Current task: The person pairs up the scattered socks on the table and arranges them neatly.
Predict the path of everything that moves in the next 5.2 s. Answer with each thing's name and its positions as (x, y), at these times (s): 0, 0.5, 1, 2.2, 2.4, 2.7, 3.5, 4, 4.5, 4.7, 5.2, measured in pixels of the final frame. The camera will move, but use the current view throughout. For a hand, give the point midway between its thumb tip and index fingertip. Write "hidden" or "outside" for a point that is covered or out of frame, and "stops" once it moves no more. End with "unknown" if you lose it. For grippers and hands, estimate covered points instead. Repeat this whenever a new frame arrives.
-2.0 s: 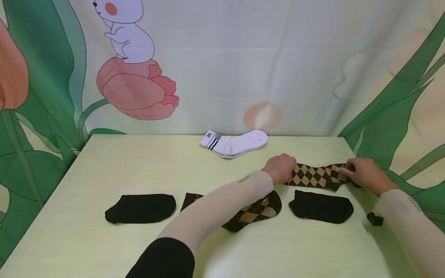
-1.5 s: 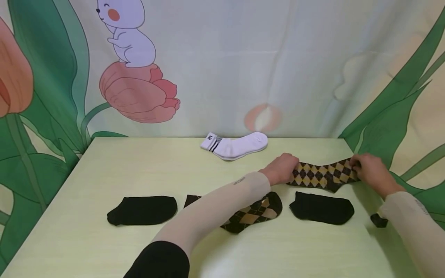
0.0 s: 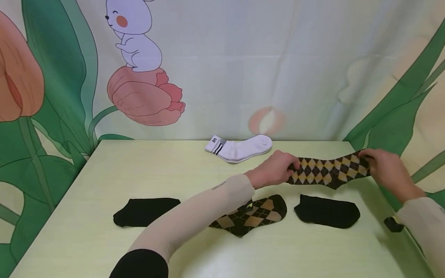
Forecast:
brown and yellow argyle sock: (327, 172) (325, 174) (323, 176) (309, 181) (306, 182) (299, 184) (282, 190) (270, 193) (259, 197) (254, 198) (246, 202)
left hand: (282, 166) (278, 169) (274, 171) (259, 174) (254, 176) (248, 177) (231, 181) (222, 184) (210, 187) (206, 189) (197, 191)
right hand: (342, 155) (342, 157) (341, 158) (330, 164) (327, 165) (321, 167) (307, 174) (298, 178) (287, 181) (283, 182) (275, 186)

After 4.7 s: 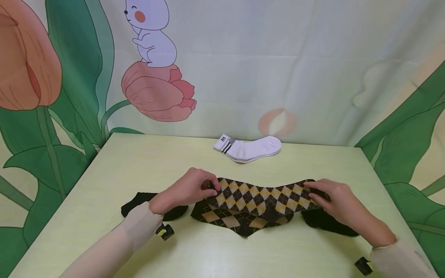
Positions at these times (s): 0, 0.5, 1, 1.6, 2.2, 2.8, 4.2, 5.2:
brown and yellow argyle sock: (261, 199) (253, 203) (245, 208) (240, 213) stops
left hand: (214, 187) (204, 189) (197, 191) (192, 195) (195, 198) (199, 196) (199, 197) (208, 196)
right hand: (292, 185) (283, 188) (276, 191) (271, 196) stops

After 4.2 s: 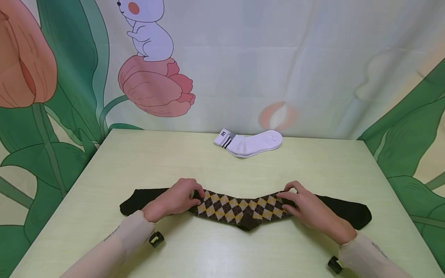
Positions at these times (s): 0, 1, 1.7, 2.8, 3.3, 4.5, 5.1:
brown and yellow argyle sock: (242, 212) (243, 211) (243, 211) (242, 212) (242, 209) (246, 190) (246, 180)
left hand: (200, 193) (208, 192) (209, 204) (209, 207) (209, 205) (212, 186) (210, 176)
right hand: (269, 195) (268, 193) (264, 201) (263, 209) (264, 206) (266, 189) (264, 181)

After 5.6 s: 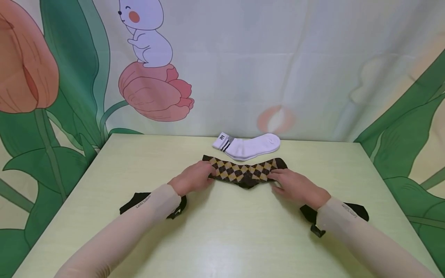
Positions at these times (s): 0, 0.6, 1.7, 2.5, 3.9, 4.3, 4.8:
left hand: (209, 176) (211, 172) (211, 172) (211, 169) (183, 170) (168, 175) (156, 182)
right hand: (260, 177) (258, 172) (257, 171) (253, 169) (227, 170) (215, 171) (202, 176)

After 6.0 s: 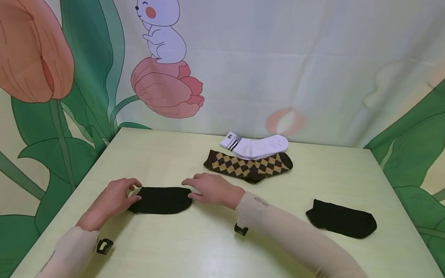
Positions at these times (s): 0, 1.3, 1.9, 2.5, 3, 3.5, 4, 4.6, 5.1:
black ankle sock: (160, 200) (160, 200) (161, 200) (163, 199) (166, 199) (172, 199) (179, 200) (192, 200) (200, 202)
left hand: (147, 187) (149, 189) (149, 189) (148, 188) (149, 188) (154, 189) (158, 188) (165, 189) (172, 190)
right hand: (186, 184) (181, 193) (181, 193) (185, 191) (189, 189) (194, 190) (199, 191) (208, 192) (215, 192)

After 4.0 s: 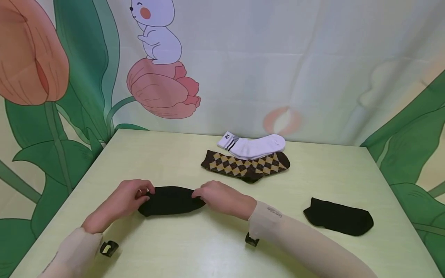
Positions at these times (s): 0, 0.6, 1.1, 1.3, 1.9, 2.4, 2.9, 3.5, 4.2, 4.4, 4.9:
black ankle sock: (171, 201) (181, 202) (189, 202) (194, 202) (208, 199) (221, 199) (231, 200) (243, 202) (250, 205) stops
left hand: (155, 189) (163, 190) (169, 191) (174, 191) (186, 189) (197, 188) (207, 189) (218, 191) (224, 194) stops
right hand: (196, 191) (205, 192) (212, 192) (216, 192) (230, 192) (240, 192) (250, 193) (260, 194) (265, 195) stops

